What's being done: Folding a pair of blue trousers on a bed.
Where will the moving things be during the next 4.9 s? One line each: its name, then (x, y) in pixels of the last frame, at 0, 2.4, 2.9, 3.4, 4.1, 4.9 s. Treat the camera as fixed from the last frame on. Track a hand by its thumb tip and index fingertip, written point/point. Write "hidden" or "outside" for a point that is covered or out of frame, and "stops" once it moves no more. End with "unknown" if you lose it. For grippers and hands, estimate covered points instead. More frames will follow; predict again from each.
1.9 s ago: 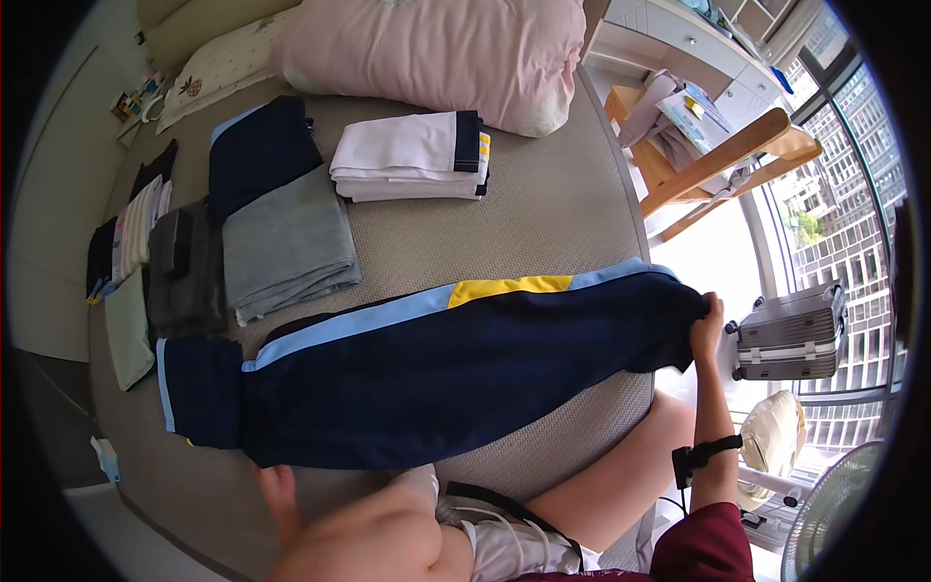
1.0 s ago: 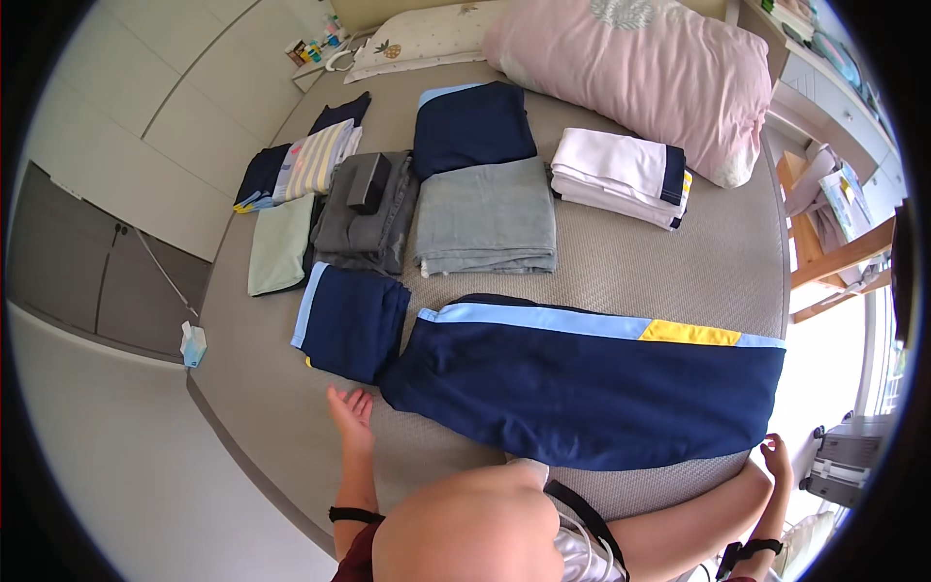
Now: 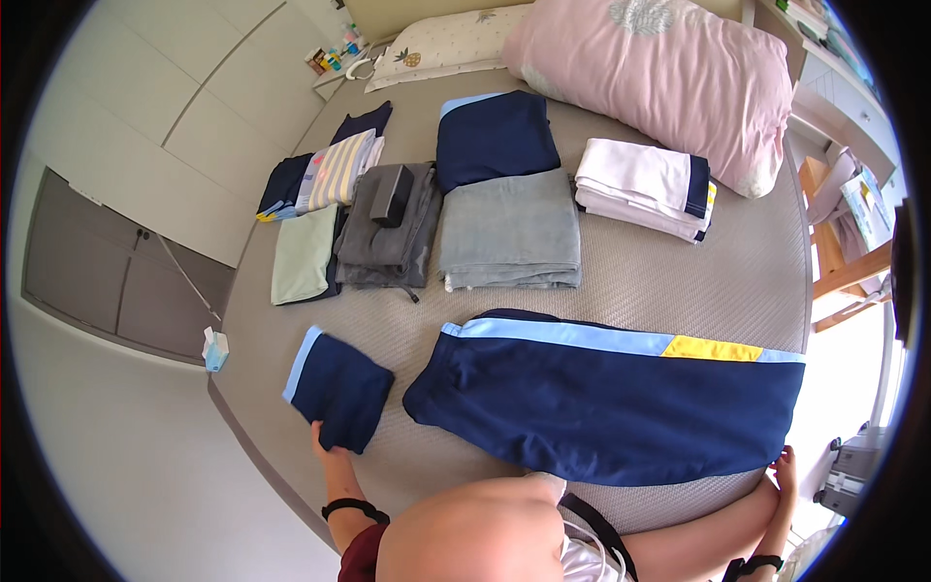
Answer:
small folded navy garment with blue stripe: (339, 387) hidden hidden hidden (297, 457) (297, 457)
right hand: (778, 456)/(778, 449) outside unknown

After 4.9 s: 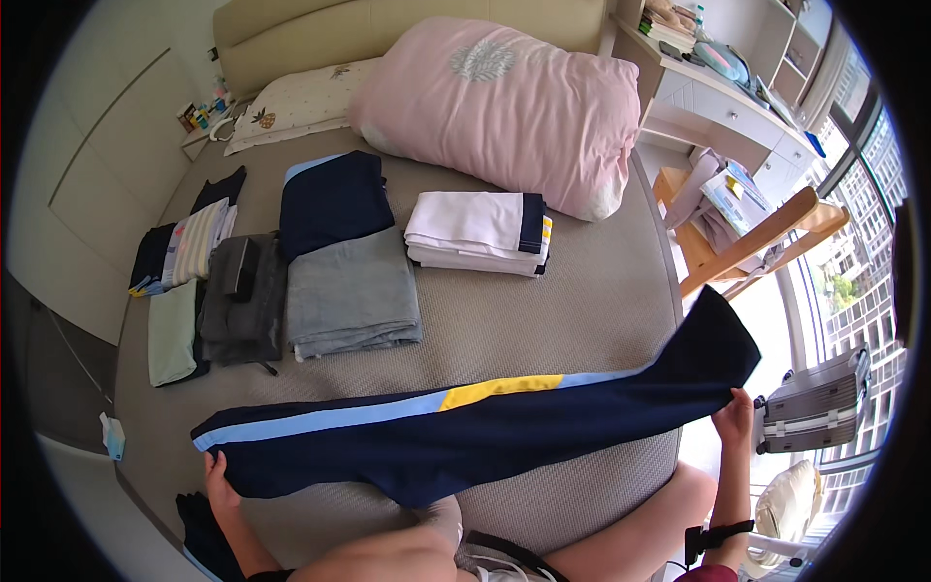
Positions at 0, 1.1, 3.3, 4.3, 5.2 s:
long navy trousers with blue and yellow stripe: (480, 434) (481, 428) (510, 475) hidden (470, 419)
left hand: (223, 453)/(217, 433) (264, 459)/(245, 440) (344, 492)/(337, 476) (301, 449)/(288, 431) (299, 400)/(288, 407)
right hand: (732, 391)/(727, 372) (717, 404)/(740, 378) (636, 491)/(637, 478) (696, 521)/(707, 516) (578, 395)/(582, 364)

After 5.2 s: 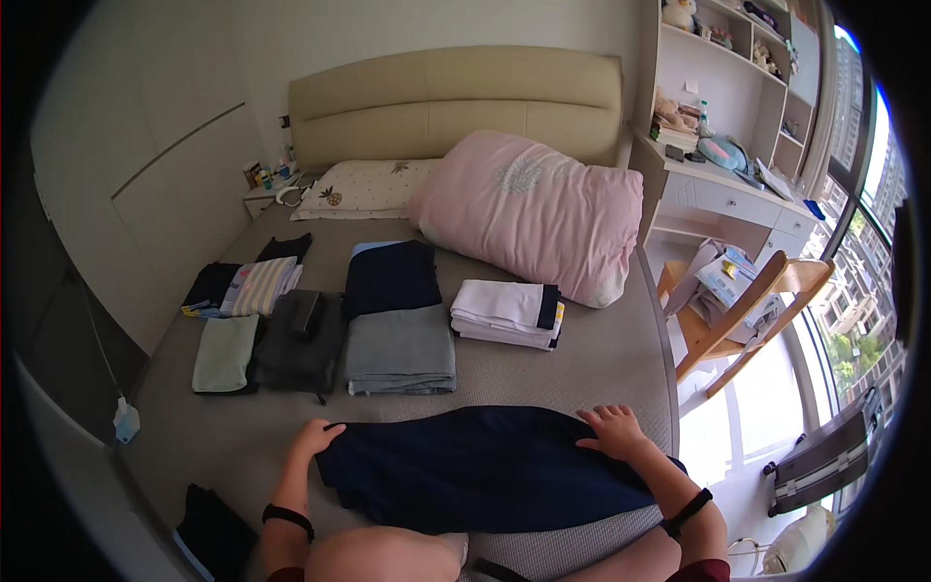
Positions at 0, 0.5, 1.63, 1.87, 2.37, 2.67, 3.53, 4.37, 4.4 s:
long navy trousers with blue and yellow stripe: (487, 469) (449, 468) (451, 456) (451, 456) (466, 474) (460, 460) (465, 475) (467, 491) (466, 491)
left hand: (342, 426)/(329, 433) (255, 419)/(239, 420) (301, 450)/(288, 439) (300, 451)/(287, 440) unknown
right hand: (581, 441)/(586, 417) (623, 486)/(622, 463) (651, 442)/(656, 426) (664, 422)/(667, 412) (662, 388)/(666, 381) (661, 414)/(668, 408) (670, 434)/(676, 426) (677, 409)/(677, 404) (676, 407)/(676, 401)

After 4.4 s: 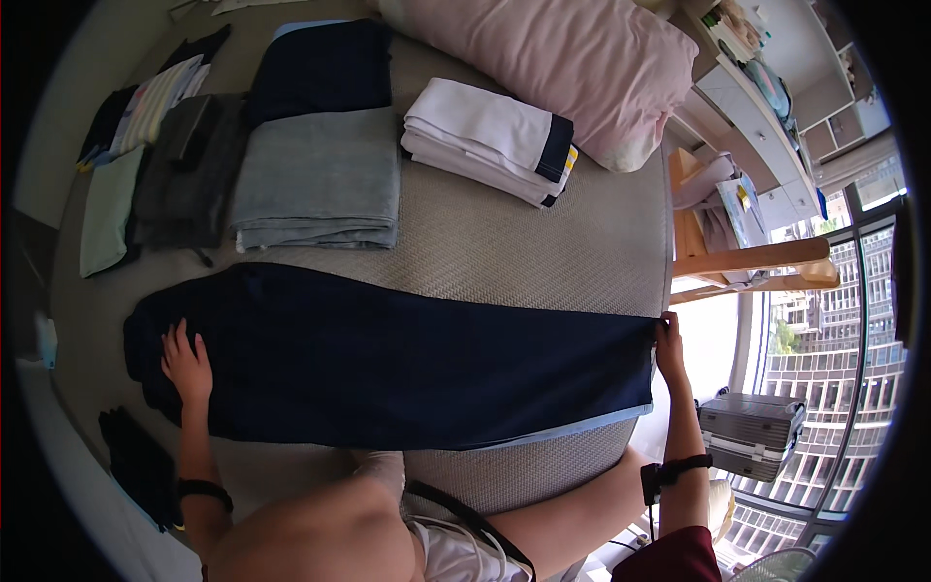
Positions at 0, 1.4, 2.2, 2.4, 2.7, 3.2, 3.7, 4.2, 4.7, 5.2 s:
long navy trousers with blue and yellow stripe: (396, 368) (389, 368) (380, 358) (363, 366) (362, 368) (376, 367) (382, 384) (401, 394) (412, 352) (406, 361)
right hand: (659, 328)/(660, 320) (647, 401)/(649, 401) (655, 398)/(653, 390) (652, 397)/(650, 389) (654, 396)/(652, 390) (658, 399)/(656, 390) (694, 378)/(690, 369) (733, 356)/(728, 346) (686, 384)/(684, 375) (666, 409)/(647, 404)

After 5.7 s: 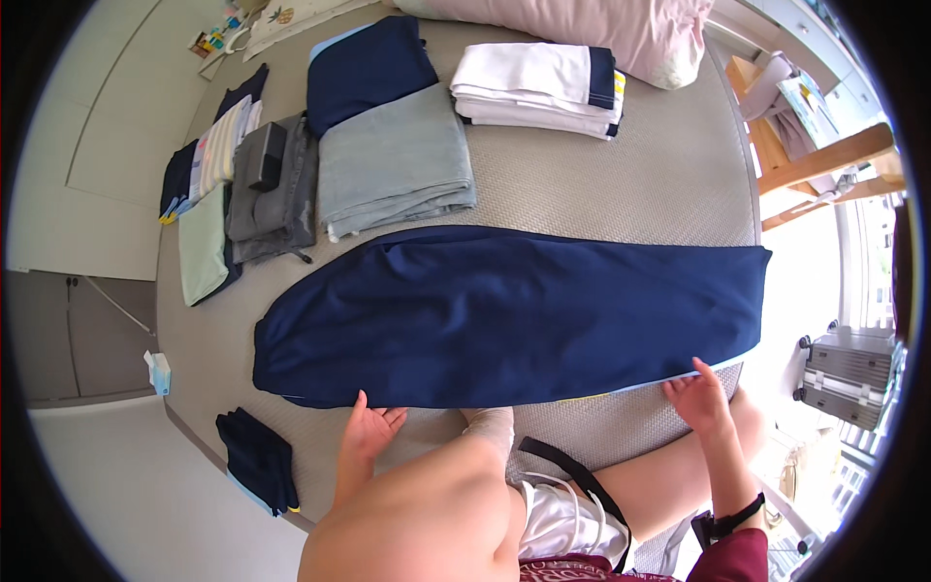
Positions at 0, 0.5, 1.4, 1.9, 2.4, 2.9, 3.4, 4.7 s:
long navy trousers with blue and yellow stripe: (502, 319) (504, 326) (510, 327) (513, 323) (514, 333) (494, 321) (492, 320) (504, 326)
left hand: (356, 389)/(388, 384) (346, 395)/(365, 391) (381, 266)/(390, 258) (377, 245)/(367, 243) (380, 256)/(371, 234) (372, 243)/(368, 243) (361, 244)/(359, 246) (492, 382)/(500, 338)
right hand: (699, 359)/(687, 359) (634, 370)/(620, 368) (691, 298)/(698, 266) (728, 293)/(745, 271) (682, 272)/(686, 252) (539, 253)/(544, 241) (545, 236)/(551, 238) (532, 421)/(505, 396)

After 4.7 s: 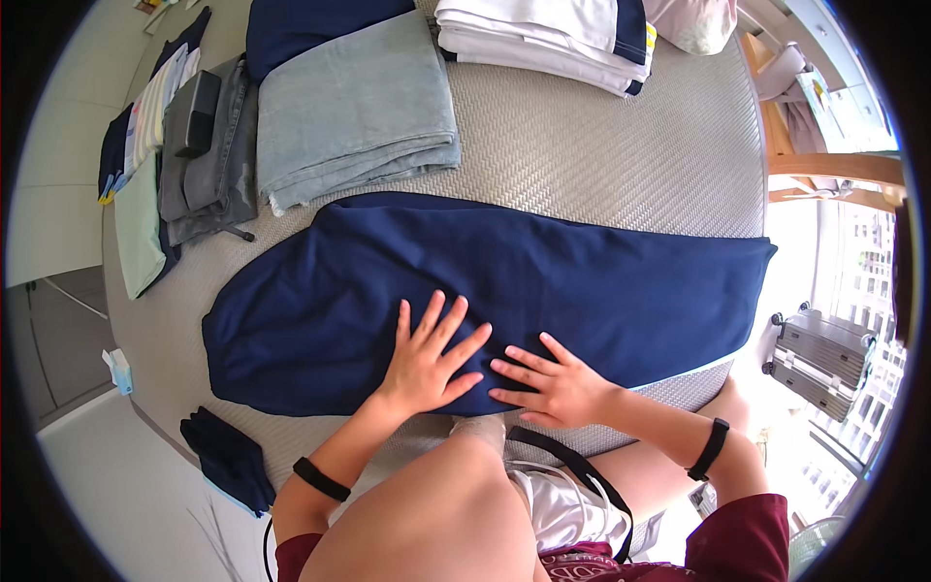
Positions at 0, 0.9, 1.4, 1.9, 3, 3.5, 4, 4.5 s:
long navy trousers with blue and yellow stripe: (487, 306) (500, 308) (499, 309) (472, 307) (465, 305) (459, 307) (478, 306) (475, 307)
left hand: (479, 377)/(488, 328) (434, 244)/(423, 191) (436, 246)/(426, 192) (425, 260)/(427, 214) (227, 399)/(218, 407) (221, 338)/(209, 328) (216, 306)/(215, 307) (220, 279)/(211, 268)
right hand: (525, 418)/(495, 393) (604, 287)/(647, 218) (727, 247)/(751, 217) (685, 273)/(689, 239) (595, 278)/(595, 226) (593, 277)/(591, 226) unknown

